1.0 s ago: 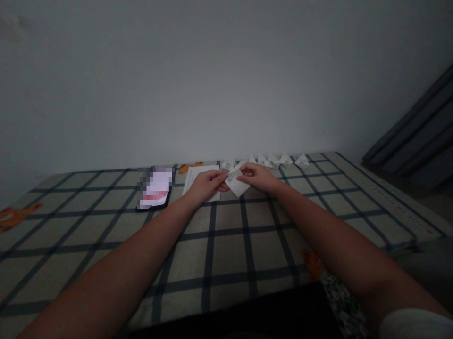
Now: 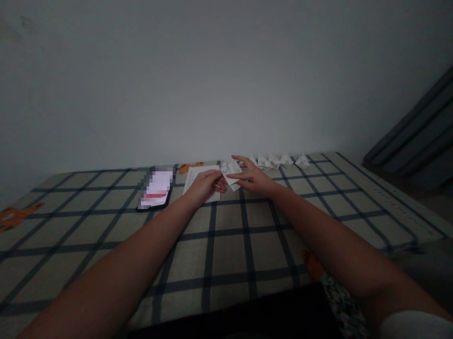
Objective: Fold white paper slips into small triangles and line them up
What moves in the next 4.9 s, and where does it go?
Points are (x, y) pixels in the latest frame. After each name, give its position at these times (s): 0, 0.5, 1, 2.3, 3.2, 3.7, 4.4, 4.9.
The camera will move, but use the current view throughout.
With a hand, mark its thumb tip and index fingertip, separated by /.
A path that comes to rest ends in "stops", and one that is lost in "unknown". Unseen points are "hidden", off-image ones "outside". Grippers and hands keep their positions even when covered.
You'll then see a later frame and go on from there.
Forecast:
folded white paper slip: (231, 175) (232, 174) (234, 185) stops
left hand: (222, 173)/(226, 179) (225, 174)/(224, 181) (230, 177)/(229, 181) (228, 177)/(230, 178) (230, 180)/(231, 182) (229, 179)/(229, 180) (231, 181)/(231, 183) (232, 182)/(232, 183)
right hand: (238, 183)/(228, 177) (235, 188)/(227, 178) (234, 185)/(229, 169) (238, 176)/(236, 176) (238, 178)/(236, 180) (240, 173)/(238, 177) (238, 175)/(238, 180) (238, 177)/(240, 182)

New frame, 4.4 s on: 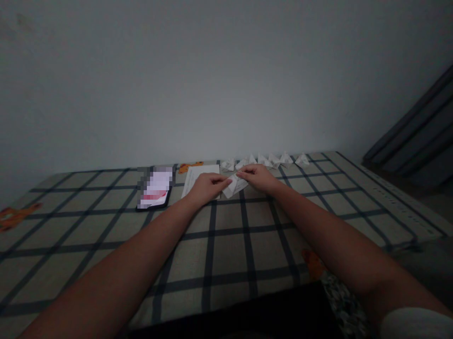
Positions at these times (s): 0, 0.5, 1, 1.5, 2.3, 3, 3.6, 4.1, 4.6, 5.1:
folded white paper slip: (234, 186) (235, 185) (236, 185) (236, 186) (234, 184) (234, 180) (234, 177) (233, 175) (234, 179) (237, 181)
left hand: (231, 180)/(231, 182) (232, 181)/(232, 182) (232, 181)/(232, 183) (232, 182)/(232, 183) (231, 179)/(231, 183) (230, 178)/(230, 182) (228, 176)/(228, 179) (226, 175)/(225, 180) (227, 176)/(222, 184) (230, 179)/(228, 185)

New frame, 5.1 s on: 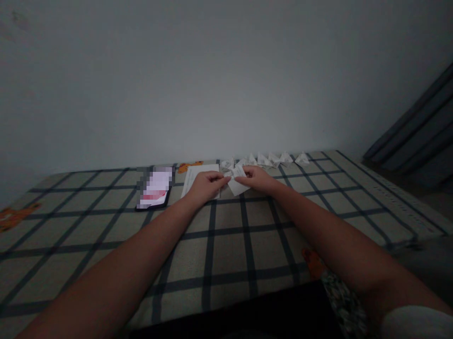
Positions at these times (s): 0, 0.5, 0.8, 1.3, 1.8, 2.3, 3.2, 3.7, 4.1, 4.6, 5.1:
folded white paper slip: (236, 181) (237, 181) (235, 179) (233, 176) (236, 182) (239, 181) (237, 179) (234, 173) (234, 174) (233, 170) (230, 171)
left hand: (230, 179)/(227, 184) (229, 178)/(227, 182) (226, 175)/(224, 179) (224, 173)/(223, 178) (229, 181)/(229, 182) (225, 180)/(230, 184) (228, 177)/(227, 178) (221, 172)/(226, 173) (222, 173)/(227, 172) (219, 168)/(229, 181) (224, 175)/(226, 171)
right hand: (236, 180)/(236, 181) (236, 178)/(234, 179) (240, 177)/(234, 176) (241, 176)/(232, 171) (237, 179)/(241, 180) (241, 176)/(246, 177) (240, 176)/(241, 180) (243, 171)/(235, 163) (241, 173)/(235, 171) (243, 172)/(238, 171) (237, 183)/(234, 178)

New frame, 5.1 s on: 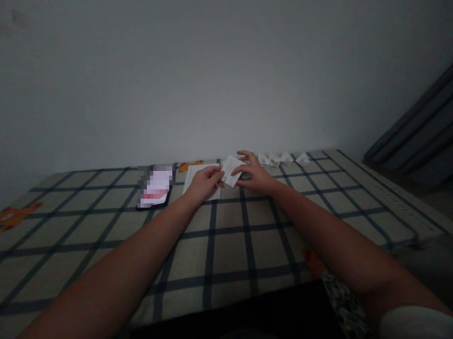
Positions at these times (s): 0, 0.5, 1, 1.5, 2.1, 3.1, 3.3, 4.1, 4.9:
folded white paper slip: (231, 170) (232, 169) (234, 172) (238, 174) (238, 174) (238, 174) (238, 174) (238, 182) (232, 167)
left hand: (225, 174)/(227, 171) (227, 175)/(231, 174) (231, 179)/(233, 176) (228, 174)/(228, 172) (226, 174)/(227, 173) (225, 172)/(226, 172) (225, 172)/(226, 173) (231, 183)/(229, 184) (229, 177)/(227, 179)
right hand: (238, 183)/(234, 177) (238, 175)/(237, 176) (239, 173)/(238, 172) (238, 172)/(240, 174) (238, 173)/(243, 175) (238, 172)/(238, 173) (238, 172)/(238, 173) (239, 177)/(242, 181) (241, 165)/(238, 170)

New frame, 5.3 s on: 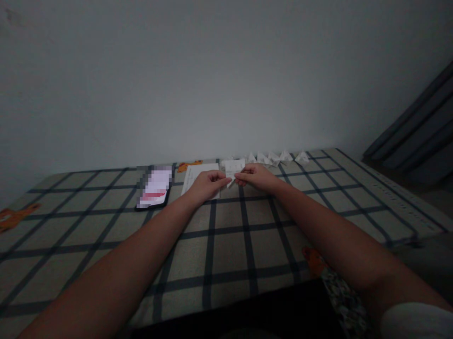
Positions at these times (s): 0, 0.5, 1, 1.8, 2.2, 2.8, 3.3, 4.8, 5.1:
left hand: (231, 179)/(227, 183) (231, 181)/(229, 184) (232, 182)/(227, 188) (232, 185)/(231, 188) (232, 186)/(228, 192) (231, 180)/(224, 190) (228, 177)/(224, 187) (230, 182)/(229, 185) (227, 181)/(228, 182)

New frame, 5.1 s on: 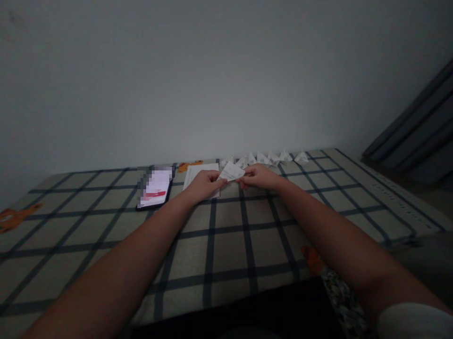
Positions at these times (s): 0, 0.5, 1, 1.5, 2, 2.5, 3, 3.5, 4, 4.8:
folded white paper slip: (231, 172) (236, 167) (237, 166) (235, 168) (235, 178) (234, 181) (232, 178) (232, 178) (234, 184) (233, 190)
left hand: (227, 181)/(227, 182) (227, 178)/(226, 181) (222, 176)/(226, 183) (224, 171)/(224, 172) (228, 177)/(228, 173) (229, 179)/(230, 172) (229, 179)/(230, 170) (229, 179)/(227, 179) (232, 179)/(231, 175) (231, 180)/(228, 182)
right hand: (240, 181)/(242, 187) (242, 176)/(245, 180) (244, 172)/(248, 178) (239, 175)/(239, 182) (238, 179)/(230, 178) (236, 185)/(229, 179) (235, 185)/(228, 175) (235, 184)/(235, 172) (236, 178)/(237, 178) (235, 184)/(240, 183)

